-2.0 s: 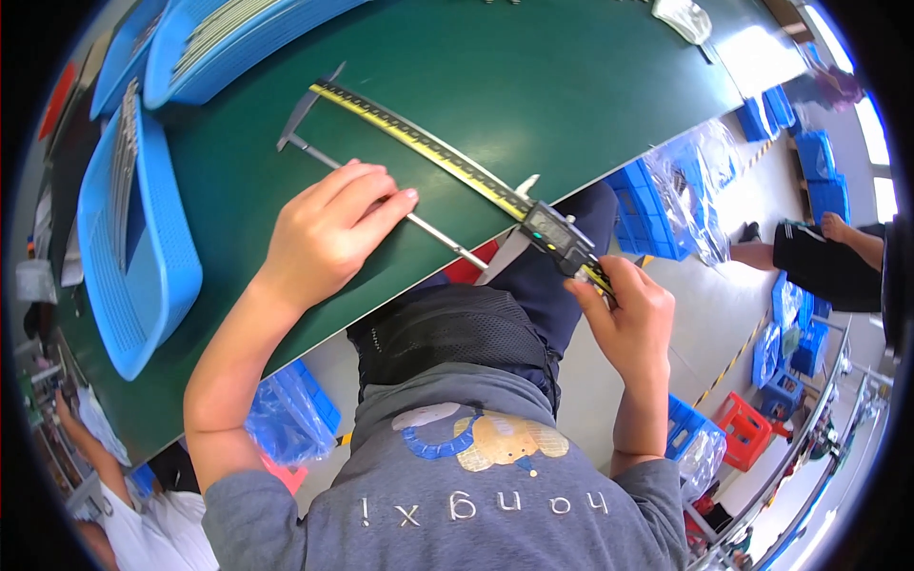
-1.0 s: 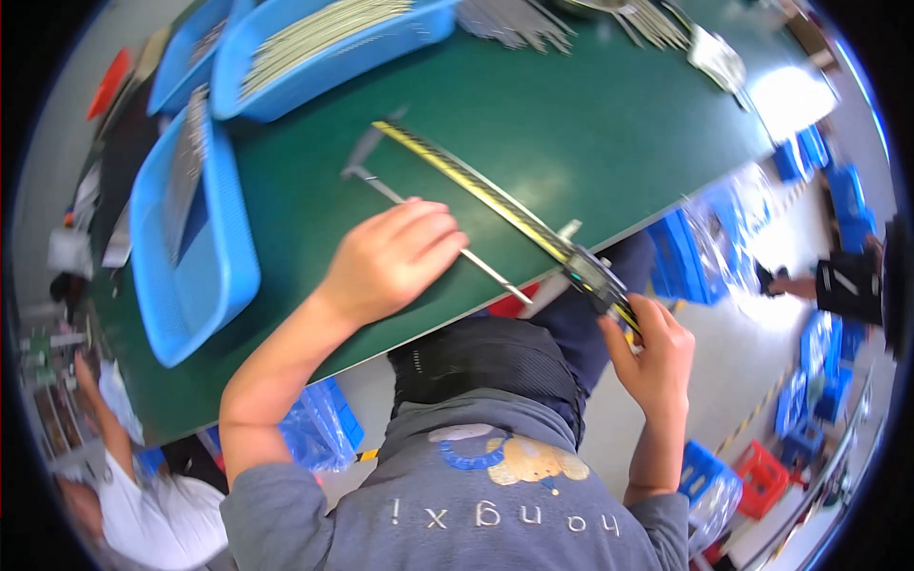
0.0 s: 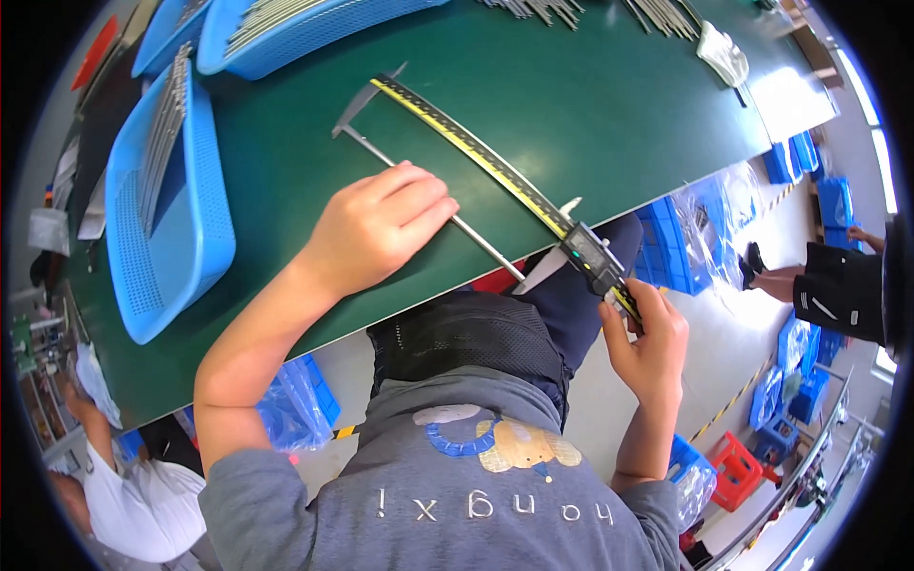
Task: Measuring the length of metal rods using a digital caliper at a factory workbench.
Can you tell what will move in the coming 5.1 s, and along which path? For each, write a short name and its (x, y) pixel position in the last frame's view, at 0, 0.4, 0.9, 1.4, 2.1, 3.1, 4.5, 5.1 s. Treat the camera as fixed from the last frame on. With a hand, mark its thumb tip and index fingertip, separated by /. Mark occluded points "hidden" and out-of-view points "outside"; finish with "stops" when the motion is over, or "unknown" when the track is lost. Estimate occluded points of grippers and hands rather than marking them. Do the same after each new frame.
digital caliper: (514, 184) (517, 195) (512, 206) (510, 197) (553, 173) (453, 185) (496, 192) (531, 175)
thin metal rod: (436, 204) (432, 206) (424, 208) (424, 203) (389, 228) hidden hidden hidden
thin metal rod: hidden hidden hidden hidden hidden hidden (417, 212) (450, 196)
left hand: (422, 216)/(446, 204) (422, 216)/(442, 204) (415, 214)/(434, 204) (414, 209)/(436, 196) (388, 220)/(401, 225) (310, 1)/outside (427, 248)/(444, 238) (481, 249)/(482, 233)
right hand: (602, 307)/(624, 287) (590, 304)/(618, 299) (574, 310)/(608, 299) (573, 307)/(609, 289) (595, 285)/(618, 282) (538, 274)/(565, 226) (571, 294)/(595, 274) (600, 298)/(626, 279)

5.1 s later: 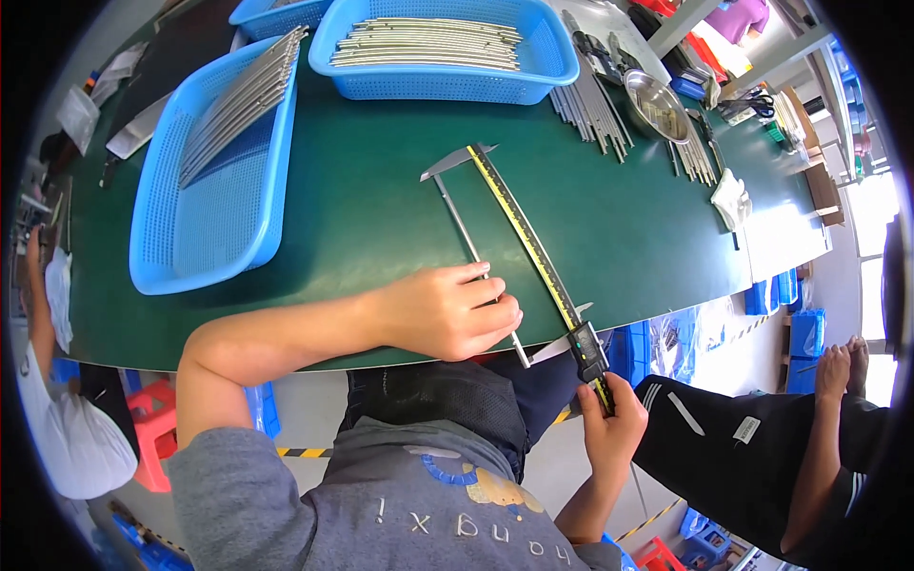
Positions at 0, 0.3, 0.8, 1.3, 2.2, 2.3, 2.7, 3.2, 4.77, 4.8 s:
digital caliper: (546, 271) (546, 273) (542, 276) (536, 278) (527, 285) (527, 283) (538, 285) (543, 279) (526, 289) (525, 289)
left hand: (497, 324)/(503, 311) (497, 325)/(503, 310) (479, 307)/(507, 298) (476, 307)/(506, 298) (469, 302)/(500, 293) (468, 301)/(499, 292) (486, 315)/(500, 305) (497, 317)/(500, 306) (468, 304)/(501, 295) (466, 303)/(501, 295)
right hand: (577, 388)/(603, 377) (580, 390)/(605, 379) (575, 394)/(597, 380) (567, 396)/(593, 386) (554, 394)/(583, 394) (554, 392)/(583, 392) (568, 398)/(592, 389) (574, 399)/(595, 392) (552, 400)/(578, 399) (549, 401)/(578, 397)

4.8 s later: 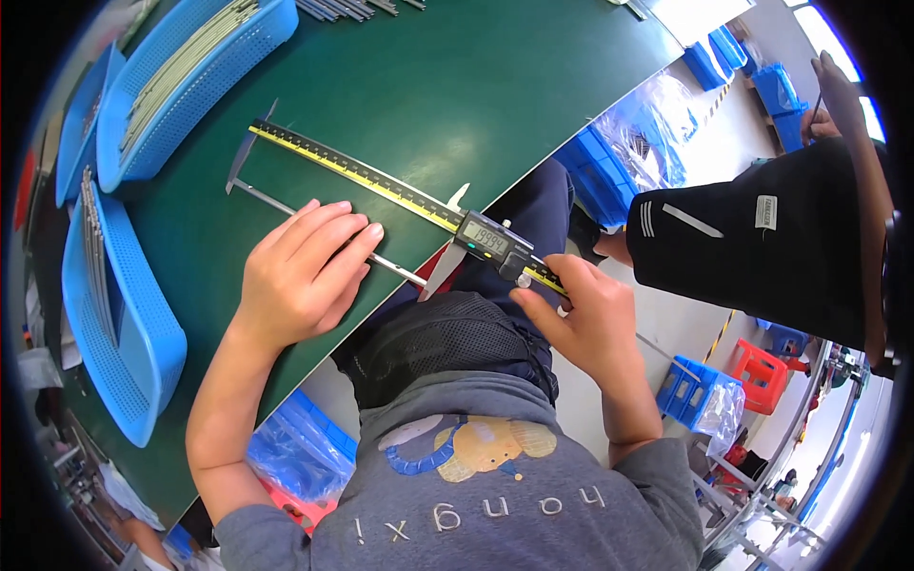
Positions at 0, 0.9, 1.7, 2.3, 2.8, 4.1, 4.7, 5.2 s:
digital caliper: (414, 200) (383, 178) (363, 178) (345, 209) (422, 171) (418, 183) (410, 196) (407, 199)
thin metal rod: (328, 230) (191, 99) hidden hidden hidden hidden hidden hidden
thin metal rod: hidden hidden hidden (155, 292) (358, 237) (333, 222) (322, 234) (319, 233)
left hand: (357, 259)/(376, 229) (211, 101)/(221, 78) (124, 265)/(115, 257) (140, 293)/(139, 270) (400, 275)/(399, 260) (351, 250)/(363, 231) (339, 253)/(360, 229) (337, 257)/(350, 234)
right hand: (514, 296)/(547, 273) (500, 261)/(521, 196) (488, 254)/(497, 190) (450, 270)/(457, 208) (539, 266)/(553, 229) (534, 281)/(555, 253) (516, 287)/(547, 269) (508, 288)/(537, 260)

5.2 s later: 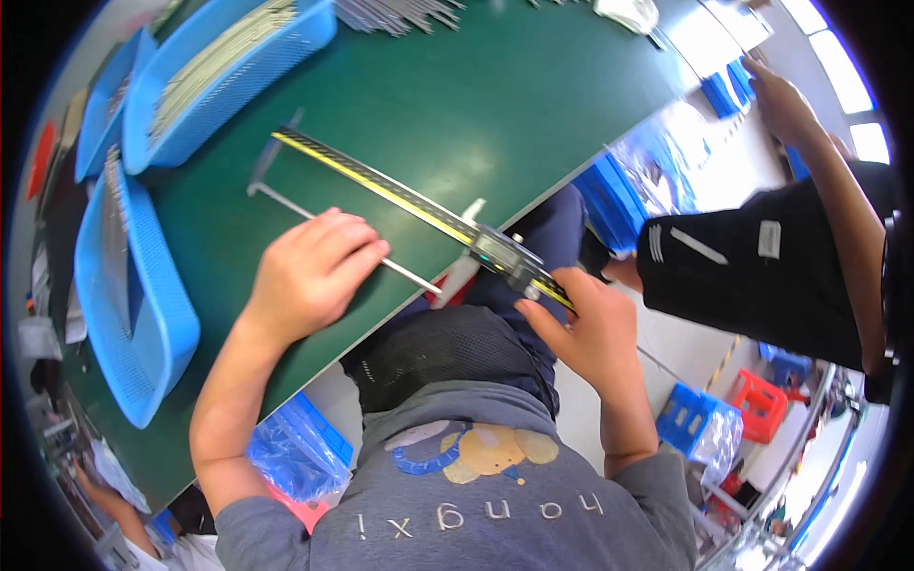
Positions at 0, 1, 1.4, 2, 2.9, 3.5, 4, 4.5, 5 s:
digital caliper: (433, 216) (436, 186) (436, 194) (441, 192) (432, 194) (430, 202) (424, 214) stops
thin metal rod: hidden hidden (125, 238) (356, 236) (349, 234) (349, 236) stops
left hand: (361, 264)/(377, 244) (139, 251)/(132, 245) (140, 248)/(127, 243) (403, 285)/(400, 273) (381, 276)/(395, 258) (378, 274)/(390, 259) (371, 273)/(386, 257) stops
right hand: (521, 310)/(552, 285) (545, 280)/(570, 266) (541, 286)/(565, 271) (553, 285)/(572, 270) (542, 296)/(564, 272) (540, 299)/(563, 281) (522, 301)/(560, 298) (516, 308)/(553, 293) (514, 307)/(552, 292)

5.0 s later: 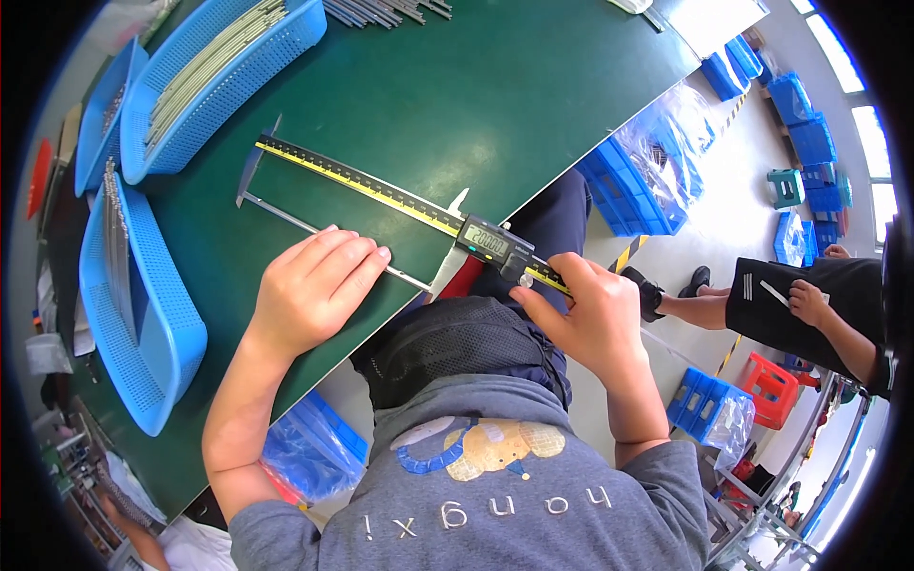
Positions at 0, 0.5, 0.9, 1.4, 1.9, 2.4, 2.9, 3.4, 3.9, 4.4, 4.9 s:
digital caliper: (417, 208) (426, 194) (422, 185) (422, 170) (419, 179) (425, 178) (418, 188) (416, 195) (409, 204) (405, 205) (410, 194)
thin metal rod: (336, 241) (304, 207) hidden hidden hidden hidden hidden hidden hidden hidden hidden
thin metal rod: hidden hidden hidden hidden (322, 267) (339, 237) (335, 233) (336, 239) (329, 246) (326, 245) (182, 88)
left hand: (362, 273)/(379, 252) (319, 218)/(331, 192) (232, 67)/(238, 60) (149, 265)/(138, 266) (365, 306)/(369, 293) (385, 279)/(387, 262) (373, 269)/(385, 247) (366, 266)/(386, 247) (362, 269)/(377, 245) (356, 264)/(362, 244) (219, 66)/(219, 57)
right hand: (515, 297)/(552, 280) (531, 281)/(560, 263) (533, 271)/(560, 258) (542, 254)/(566, 242) (535, 263)/(563, 247) (540, 268)/(568, 251) (537, 278)/(564, 256) (534, 284)/(562, 268) (516, 285)/(561, 280) (513, 282)/(554, 271) (526, 271)/(558, 260)

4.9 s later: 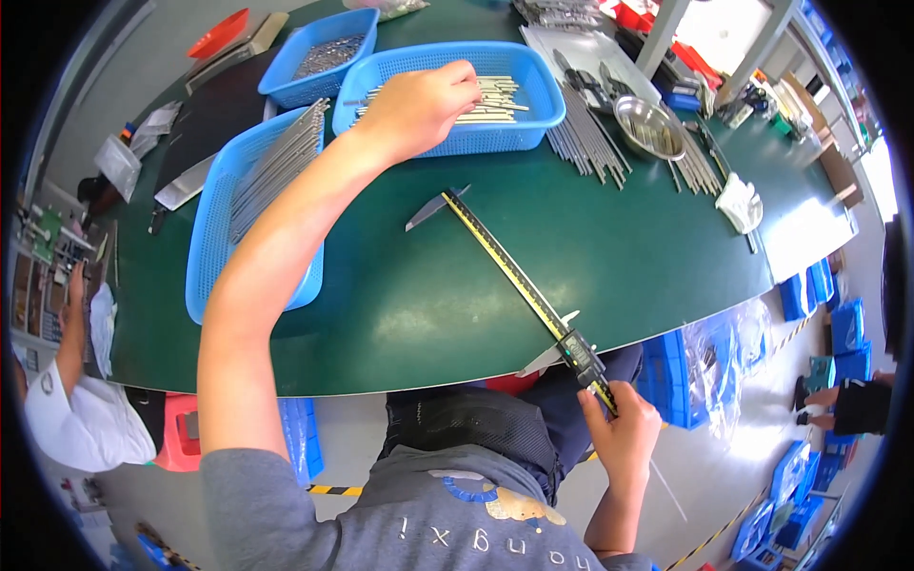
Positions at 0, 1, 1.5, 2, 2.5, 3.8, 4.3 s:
thin metal rod: hidden (269, 150) (484, 309) (481, 298) (473, 298) stops
left hand: (466, 113)/(470, 107) (282, 155)/(287, 139) (499, 357)/(514, 345) (493, 342)/(519, 332) (486, 333)/(509, 324) (469, 320)/(500, 314) (468, 317)/(499, 310)
right hand: (581, 396)/(607, 399) (597, 387)/(615, 381) (601, 393)/(619, 380) (598, 398)/(619, 387) (592, 404)/(612, 390) (566, 401)/(598, 388) (572, 392)/(598, 385)

